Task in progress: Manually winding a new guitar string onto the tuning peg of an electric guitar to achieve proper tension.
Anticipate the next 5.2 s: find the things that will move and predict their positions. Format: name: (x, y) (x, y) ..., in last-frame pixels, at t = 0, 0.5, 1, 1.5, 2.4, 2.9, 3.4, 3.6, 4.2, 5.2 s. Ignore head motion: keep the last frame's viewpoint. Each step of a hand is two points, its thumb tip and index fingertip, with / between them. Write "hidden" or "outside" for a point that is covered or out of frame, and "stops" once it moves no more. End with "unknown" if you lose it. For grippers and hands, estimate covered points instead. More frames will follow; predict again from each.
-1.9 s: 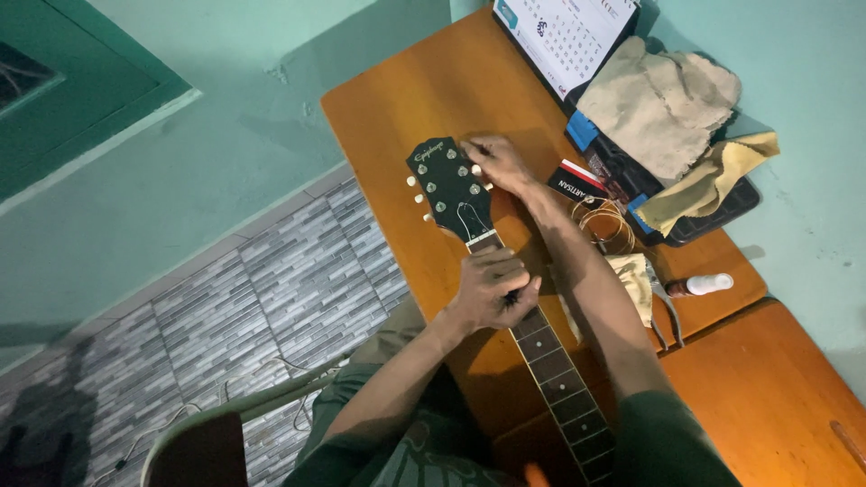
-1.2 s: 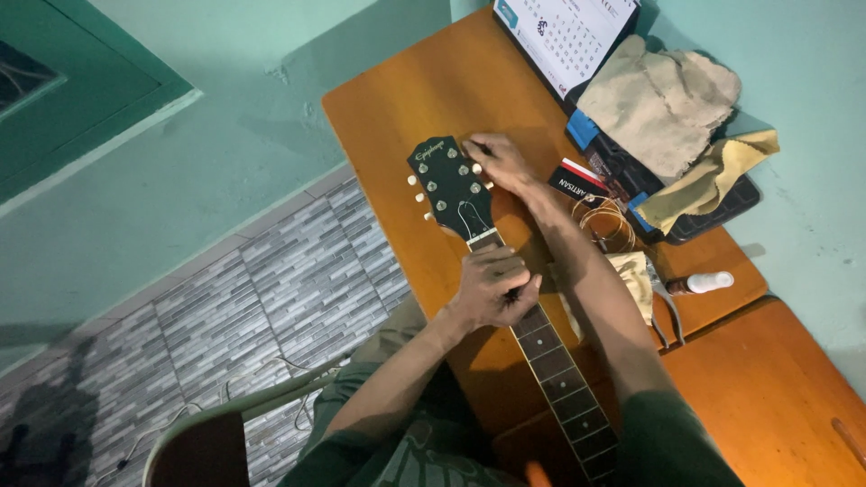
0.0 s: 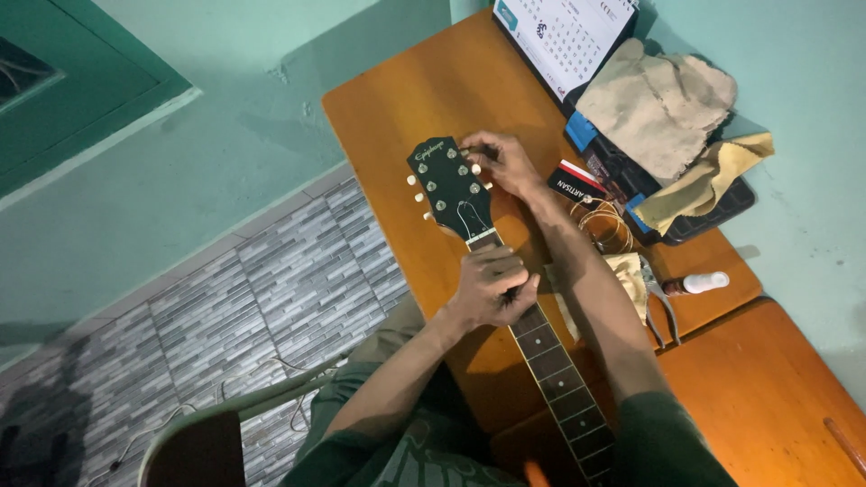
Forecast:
left hand: (535, 276)/(507, 297) (537, 277)/(507, 298) (538, 277)/(504, 300) (538, 278)/(506, 299) (535, 277)/(507, 298) (538, 277)/(506, 298) (551, 286)/(512, 303) (552, 281)/(511, 304) (471, 354)/(450, 366) (410, 328)/(394, 323)
right hand: (464, 159)/(461, 148) (465, 151)/(470, 168) (465, 153)/(467, 165) (465, 160)/(462, 151) (464, 149)/(464, 159) (466, 158)/(463, 148) (461, 150)/(465, 159) (465, 165)/(459, 147) (467, 143)/(463, 156) (464, 142)/(465, 149)

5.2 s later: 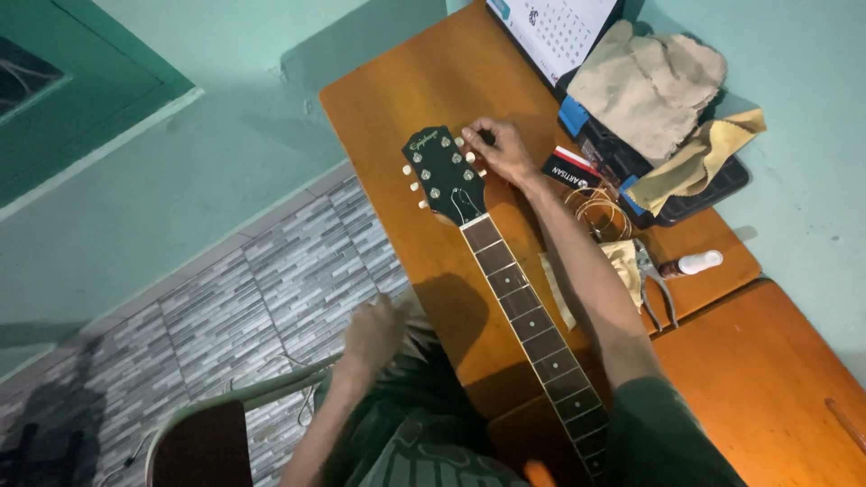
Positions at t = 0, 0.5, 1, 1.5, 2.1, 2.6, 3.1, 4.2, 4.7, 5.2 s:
left hand: (412, 318)/(397, 314) (508, 279)/(514, 256) (524, 306)/(528, 285) (528, 309)/(523, 293) (527, 299)/(519, 280) (532, 315)/(516, 257) (522, 320)/(514, 261) (530, 321)/(526, 305) (530, 322)/(545, 303) (528, 320)/(543, 302)
right hand: (464, 133)/(465, 140) (470, 134)/(471, 143) (463, 160)/(465, 148) (468, 156)/(473, 157) (463, 144)/(477, 164) (466, 144)/(471, 162) (472, 139)/(473, 153) (470, 142)/(478, 160) stops

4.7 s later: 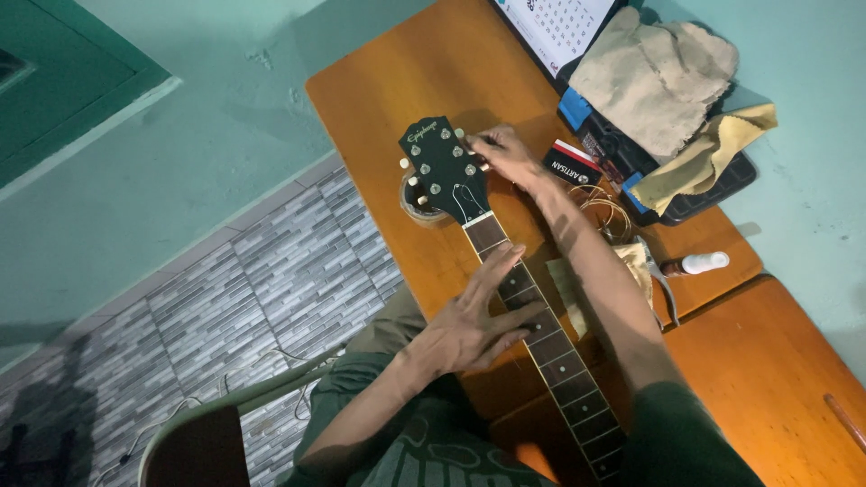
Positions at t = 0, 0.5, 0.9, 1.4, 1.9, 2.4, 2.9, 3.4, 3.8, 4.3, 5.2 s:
left hand: (532, 330)/(548, 310) (531, 328)/(546, 309) (529, 326)/(530, 312) (528, 328)/(542, 307) (527, 327)/(546, 307) (529, 328)/(534, 305) (524, 330)/(537, 302) (527, 331)/(539, 302) (528, 332)/(528, 306) (528, 330)/(536, 304) (528, 328)/(536, 304)
right hand: (468, 143)/(479, 164) (467, 143)/(478, 159) (471, 155)/(470, 144) (468, 140)/(471, 155) (463, 139)/(474, 157) (475, 153)/(469, 140) (464, 134)/(471, 155) (465, 141)/(472, 160) (467, 140)/(471, 149) (465, 138)/(478, 156) (470, 140)/(481, 157)

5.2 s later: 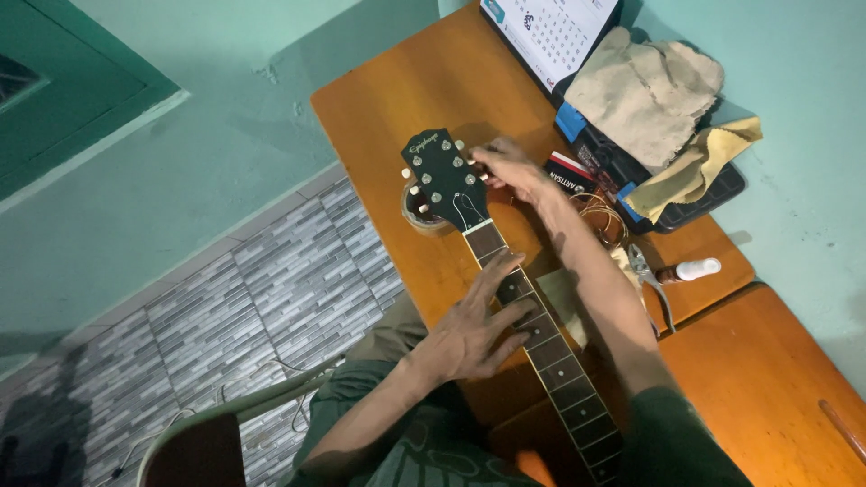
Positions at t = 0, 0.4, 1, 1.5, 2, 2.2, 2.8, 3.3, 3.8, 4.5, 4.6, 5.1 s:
left hand: (528, 332)/(536, 308) (530, 336)/(537, 308) (531, 335)/(529, 310) (532, 335)/(528, 315) (533, 334)/(527, 315) (534, 307)/(546, 302) (537, 343)/(546, 315) (536, 344)/(534, 316) (539, 338)/(533, 319) (547, 345)/(541, 317) (544, 344)/(540, 319) (440, 450)/(450, 405)
right hand: (471, 152)/(481, 169) (474, 158)/(472, 152) (474, 161)/(467, 150) (473, 157)/(475, 161) (471, 155)/(484, 168) (472, 153)/(475, 168) (475, 153)/(475, 169) (469, 155)/(477, 168) (472, 157)/(477, 174) (473, 154)/(474, 163) (470, 153)/(479, 177) (470, 157)/(467, 171)

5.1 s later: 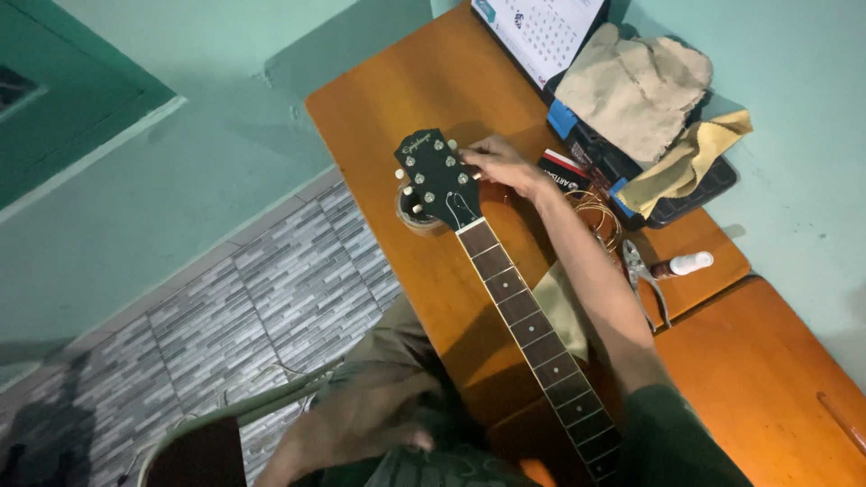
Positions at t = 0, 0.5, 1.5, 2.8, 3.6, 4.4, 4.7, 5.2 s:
left hand: (431, 445)/(440, 400) (499, 269)/(507, 255) (541, 310)/(538, 307) (543, 320)/(546, 315) (552, 318)/(526, 316) (559, 312)/(529, 314) (546, 355)/(536, 314) (525, 309)/(533, 306)
right hand: (458, 154)/(456, 168) (457, 151)/(458, 155) (475, 181)/(469, 175) (469, 181)/(462, 166) (465, 169)/(475, 184) (478, 186)/(476, 170) (471, 172)/(478, 186) (476, 182)/(471, 176)

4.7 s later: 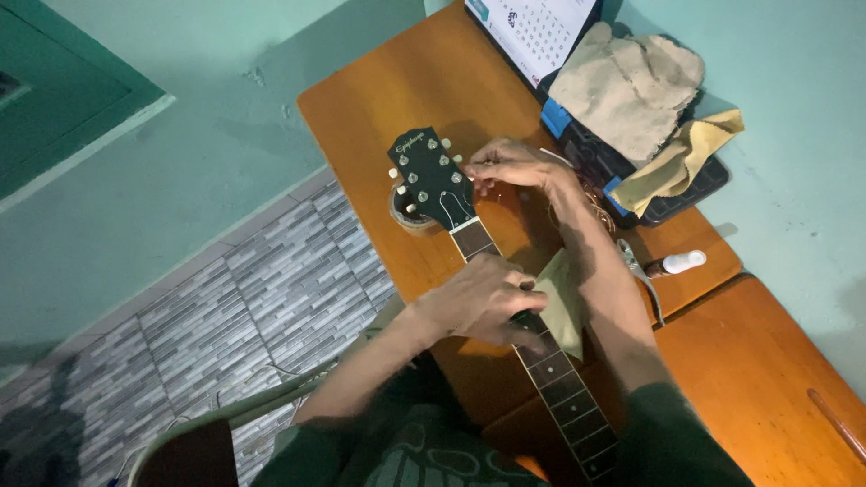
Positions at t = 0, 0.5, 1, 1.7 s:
left hand: (542, 356)/(532, 316) (521, 311)/(529, 308) (523, 299)/(529, 304) (504, 319)/(530, 323)

